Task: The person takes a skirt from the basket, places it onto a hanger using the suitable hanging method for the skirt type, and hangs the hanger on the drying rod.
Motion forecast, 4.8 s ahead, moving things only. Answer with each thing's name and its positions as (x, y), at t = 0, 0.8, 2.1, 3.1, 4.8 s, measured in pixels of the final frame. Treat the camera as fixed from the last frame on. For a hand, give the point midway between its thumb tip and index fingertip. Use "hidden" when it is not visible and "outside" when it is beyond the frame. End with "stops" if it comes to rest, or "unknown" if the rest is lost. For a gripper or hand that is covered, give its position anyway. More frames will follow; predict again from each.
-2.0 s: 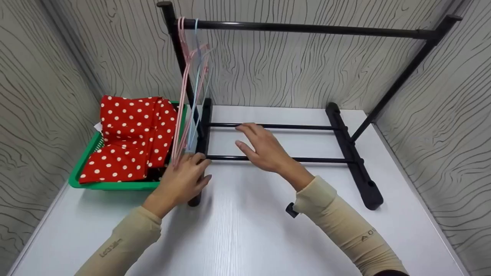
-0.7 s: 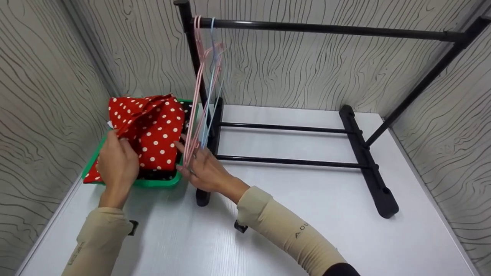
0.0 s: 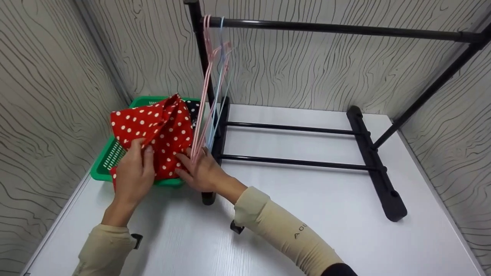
red polka-dot skirt: (157, 134) (151, 146) (160, 164) (168, 167) (120, 114)
left hand: (160, 152) (180, 191) (168, 144) (187, 144) unknown
right hand: (182, 167) (181, 152) (176, 164) (186, 148) (188, 127)

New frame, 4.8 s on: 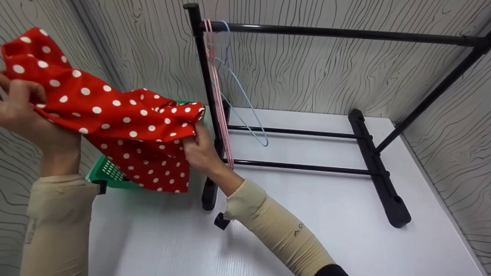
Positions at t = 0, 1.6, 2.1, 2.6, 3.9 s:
red polka-dot skirt: (119, 119) (120, 162) (98, 158) (133, 149) (164, 160)
right hand: (187, 132) (190, 117) (195, 120) (207, 136) (209, 148)

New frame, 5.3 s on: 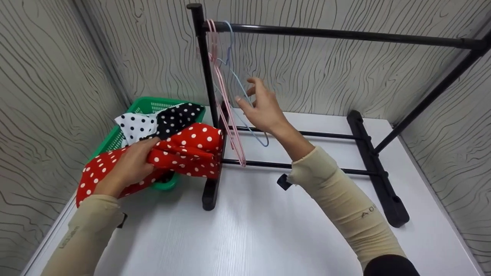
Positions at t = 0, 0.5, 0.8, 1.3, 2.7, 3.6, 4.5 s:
red polka-dot skirt: (170, 155) (169, 154) (171, 155) (169, 156) (172, 156) (178, 156) (211, 168)
light blue wire hanger: (238, 86) (236, 84) (234, 81) (236, 80) (278, 92) (302, 120) (306, 132)
left hand: (170, 162) (170, 163) (170, 163) (169, 163) (165, 161) (174, 163) (204, 172)
right hand: (248, 95) (243, 84) (233, 75) (232, 69) (285, 82) (306, 113) (316, 128)

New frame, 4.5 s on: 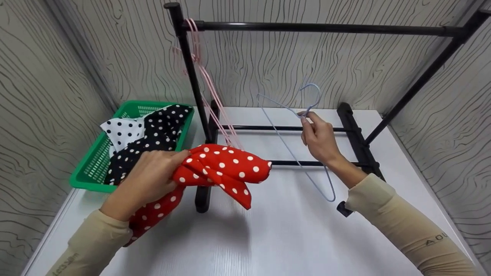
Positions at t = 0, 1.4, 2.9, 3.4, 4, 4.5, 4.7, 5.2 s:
red polka-dot skirt: (201, 170) (262, 193) (286, 194) (289, 195) (290, 187) (287, 182) (295, 166) (310, 181)
light blue wire hanger: (295, 129) (317, 134) (312, 139) (316, 135) (318, 131) (319, 128) (318, 127) (326, 122)
left hand: (194, 175) (274, 171) (305, 164) (320, 167) (325, 161) (318, 157) (316, 151) (327, 175)
right hand: (305, 124) (328, 137) (318, 149) (321, 138) (327, 132) (330, 129) (329, 129) (338, 123)

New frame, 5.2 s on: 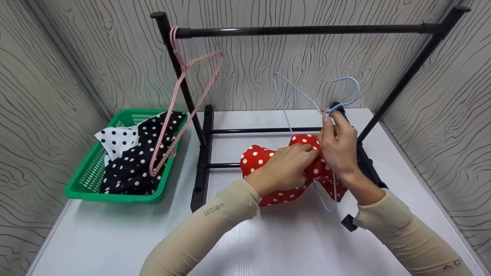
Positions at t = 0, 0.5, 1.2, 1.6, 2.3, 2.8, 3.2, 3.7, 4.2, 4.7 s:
red polka-dot skirt: (303, 180) (289, 184) (284, 162) (283, 174) (281, 163) (268, 152) (264, 148) (261, 146) (255, 147) (256, 147)
light blue wire hanger: (315, 121) (314, 121) (307, 126) (307, 125) (310, 127) (309, 128) (306, 128) (306, 128) (303, 127) (305, 123)
left hand: (320, 173) (313, 157) (297, 138) (302, 143) (284, 125) (271, 107) (262, 105) (259, 103) (253, 102) (255, 112)
right hand: (326, 121) (326, 119) (318, 131) (318, 129) (318, 131) (319, 131) (315, 133) (314, 133) (312, 133) (317, 127)

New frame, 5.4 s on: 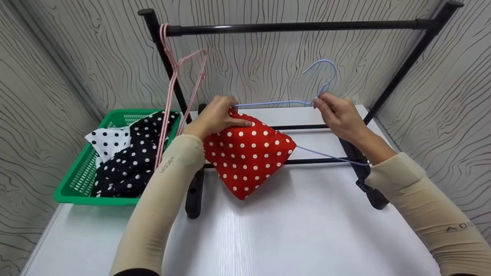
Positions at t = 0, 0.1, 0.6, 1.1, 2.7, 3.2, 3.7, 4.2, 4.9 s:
red polka-dot skirt: (249, 152) (249, 153) (249, 156) (248, 154) (250, 137) (259, 143) (261, 145) (260, 146) (269, 136)
light blue wire hanger: (305, 111) (304, 110) (300, 105) (297, 103) (280, 75) (288, 77) (289, 80) (287, 83) (268, 81)
left hand: (253, 126) (253, 128) (254, 132) (250, 128) (235, 111) (238, 114) (242, 117) (239, 119) (221, 117)
right hand: (321, 113) (321, 110) (317, 102) (315, 104) (282, 139) unknown

